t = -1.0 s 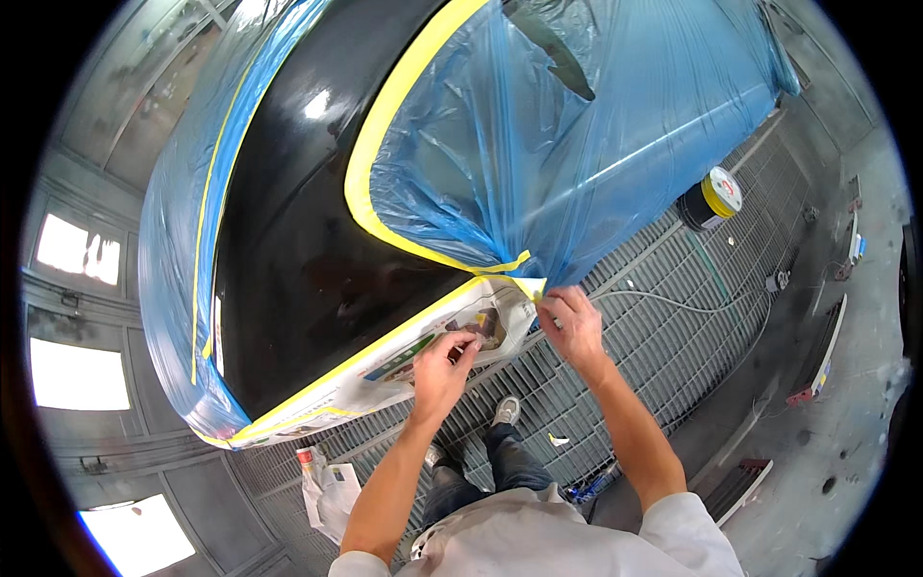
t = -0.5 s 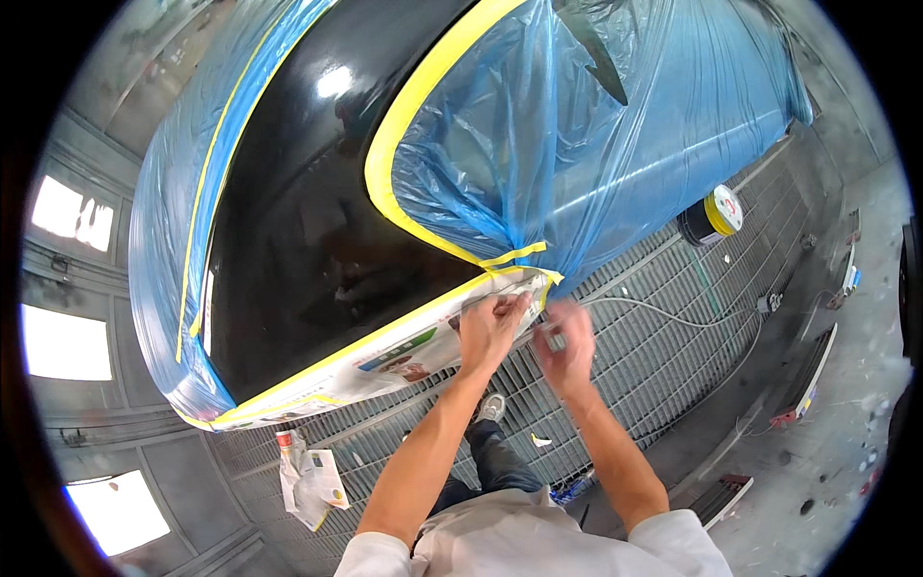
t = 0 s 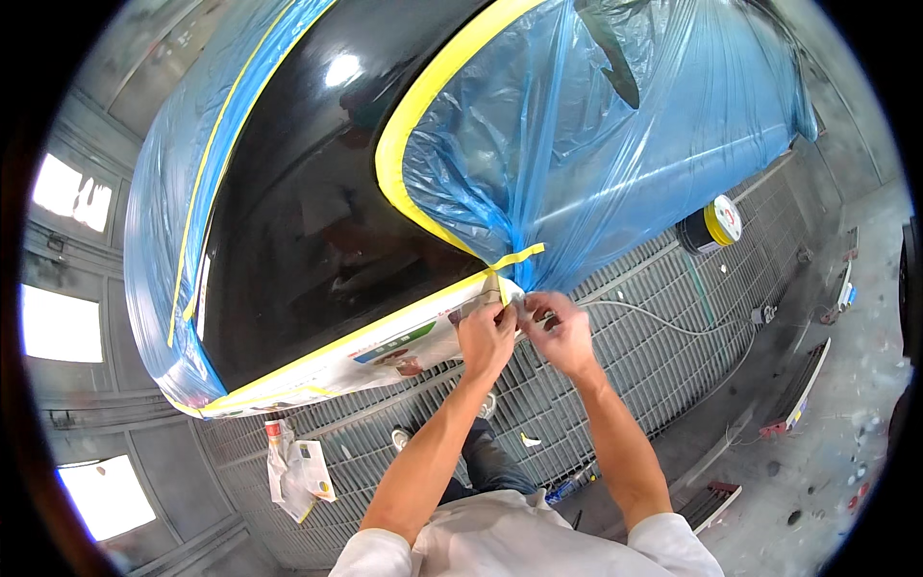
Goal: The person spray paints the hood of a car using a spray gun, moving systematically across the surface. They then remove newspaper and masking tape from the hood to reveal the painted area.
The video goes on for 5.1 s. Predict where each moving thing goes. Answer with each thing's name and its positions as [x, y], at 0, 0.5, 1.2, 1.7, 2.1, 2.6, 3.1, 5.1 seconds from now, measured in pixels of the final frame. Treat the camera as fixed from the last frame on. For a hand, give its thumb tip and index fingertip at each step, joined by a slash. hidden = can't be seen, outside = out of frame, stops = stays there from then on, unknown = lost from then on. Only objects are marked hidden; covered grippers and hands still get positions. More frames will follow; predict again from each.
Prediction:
newspaper masking sheet edged with yellow tape: [392, 346] [386, 350] [397, 369] [345, 407] [327, 417] [295, 428] [296, 425] [288, 466]
left hand: [514, 305]/[507, 315] [509, 316]/[503, 327] [424, 436]/[419, 444] [352, 503]/[352, 508] [313, 533]/[310, 537] [234, 479]/[233, 473] [281, 457]/[278, 448] [321, 428]/[319, 421]
right hand: [526, 314]/[535, 304] [514, 260]/[520, 258] [528, 335]/[532, 335] [463, 396]/[465, 392] [380, 444]/[384, 439] [344, 464]/[351, 457] [319, 462]/[343, 427] outside

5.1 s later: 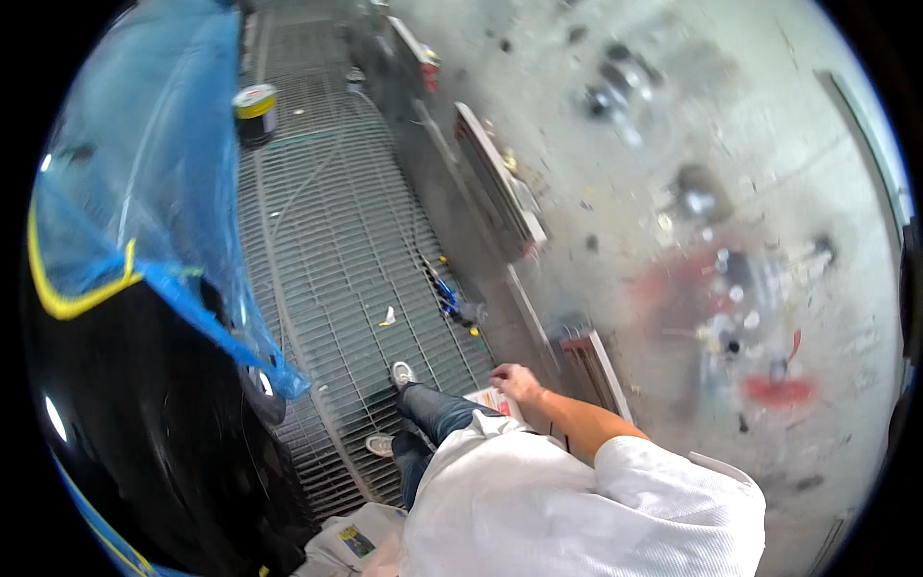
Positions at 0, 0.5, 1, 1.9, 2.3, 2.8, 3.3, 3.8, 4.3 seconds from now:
roll of yellow masking tape: hidden [642, 448] [622, 462] [619, 297] [560, 277] [454, 183] [266, 145] [168, 94] [124, 106]
left hand: [306, 507]/[301, 508] [321, 417]/[316, 418] [277, 342]/[271, 352] [542, 307]/[540, 299] [511, 294]/[510, 287] [427, 223]/[418, 199] [276, 191]/[265, 190] [171, 141]/[165, 141] [112, 158]/[110, 160]
right hand: [490, 380]/[491, 375] [617, 427]/[614, 433] [634, 470]/[632, 468] [591, 332]/[599, 324] [533, 305]/[537, 292] [441, 242]/[437, 232] [291, 201]/[287, 192] [195, 135]/[184, 135] [140, 132]/[125, 143]

